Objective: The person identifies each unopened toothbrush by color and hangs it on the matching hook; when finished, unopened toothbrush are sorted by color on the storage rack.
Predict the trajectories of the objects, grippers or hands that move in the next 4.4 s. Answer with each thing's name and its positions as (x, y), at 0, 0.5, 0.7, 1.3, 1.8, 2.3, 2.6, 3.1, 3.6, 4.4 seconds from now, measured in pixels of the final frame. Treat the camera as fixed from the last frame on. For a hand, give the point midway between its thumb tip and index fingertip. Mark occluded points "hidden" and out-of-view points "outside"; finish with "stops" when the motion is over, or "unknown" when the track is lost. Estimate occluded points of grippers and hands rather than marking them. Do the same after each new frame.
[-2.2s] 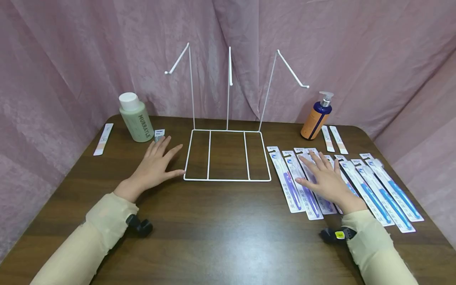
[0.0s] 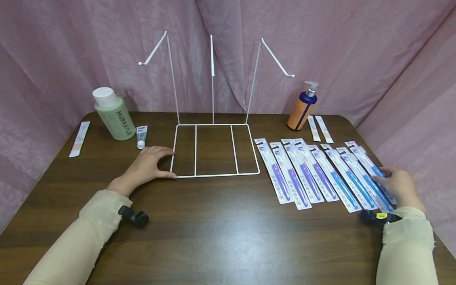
packaged blue toothbrush: (373, 172) (375, 172) (377, 168) (380, 131) (351, 111) (317, 111) (306, 112) (288, 113) (277, 104) (267, 86)
right hand: (373, 173) (377, 172) (381, 169) (384, 134) (355, 121) (323, 121) (313, 123) (291, 125) (277, 115) (266, 97)

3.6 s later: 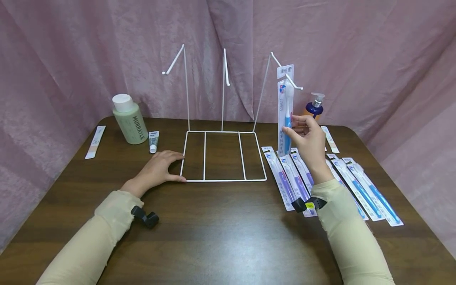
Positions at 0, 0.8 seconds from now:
packaged blue toothbrush: (286, 112) (276, 95)
right hand: (285, 122) (274, 105)

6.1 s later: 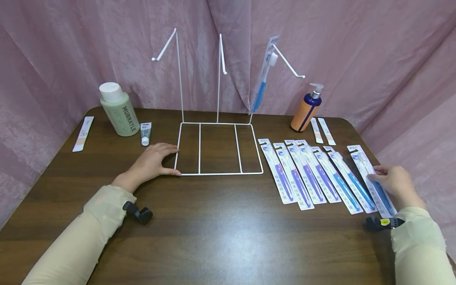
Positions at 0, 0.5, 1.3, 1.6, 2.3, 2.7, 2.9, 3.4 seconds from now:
packaged blue toothbrush: (372, 180) (378, 162) (352, 123) (337, 117) (302, 114) (292, 110) (287, 105) (280, 95)
right hand: (367, 172) (375, 157) (353, 120) (335, 114) (304, 113) (294, 109) (289, 105) (280, 97)

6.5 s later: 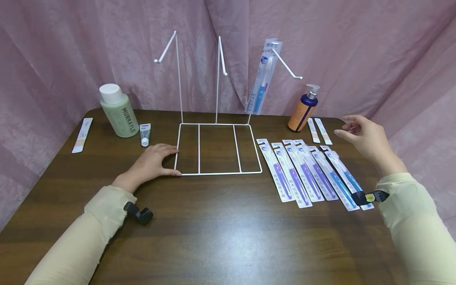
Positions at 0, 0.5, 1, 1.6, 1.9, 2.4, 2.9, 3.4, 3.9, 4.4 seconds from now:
packaged blue toothbrush: (347, 177) (347, 177) (347, 177) (348, 177) (348, 177) (352, 173) (354, 156) (346, 138) (336, 122) (323, 111)
right hand: (335, 125) (341, 148) (342, 164) (341, 173) (341, 172) (346, 168) (350, 151) (345, 135) (335, 121) (325, 114)

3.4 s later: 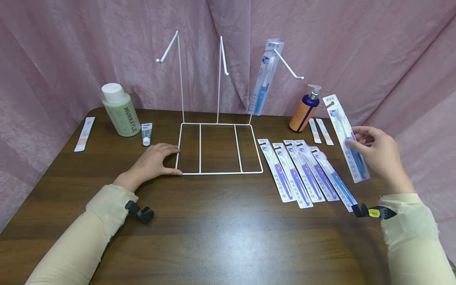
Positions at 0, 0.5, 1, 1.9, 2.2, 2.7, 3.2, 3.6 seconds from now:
packaged blue toothbrush: (347, 139) (338, 123) (324, 112) (306, 116) (299, 112) (287, 104) (279, 96) (273, 91)
right hand: (346, 135) (337, 121) (326, 114) (307, 119) (301, 115) (288, 108) (279, 101) (273, 96)

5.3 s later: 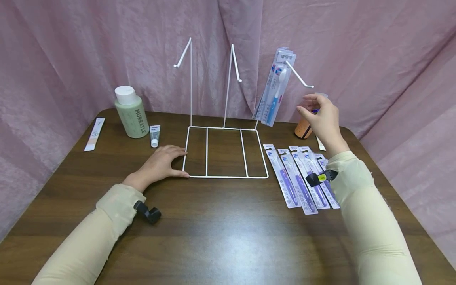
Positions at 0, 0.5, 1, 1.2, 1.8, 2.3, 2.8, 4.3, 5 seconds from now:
packaged blue toothbrush: hidden (339, 185) (339, 185) (339, 185) (339, 185) (339, 185) (340, 186) (349, 156) (337, 129)
right hand: (297, 103) (313, 114) (328, 136) (332, 145) (333, 167) (332, 176) (332, 179) (345, 150) (337, 129)

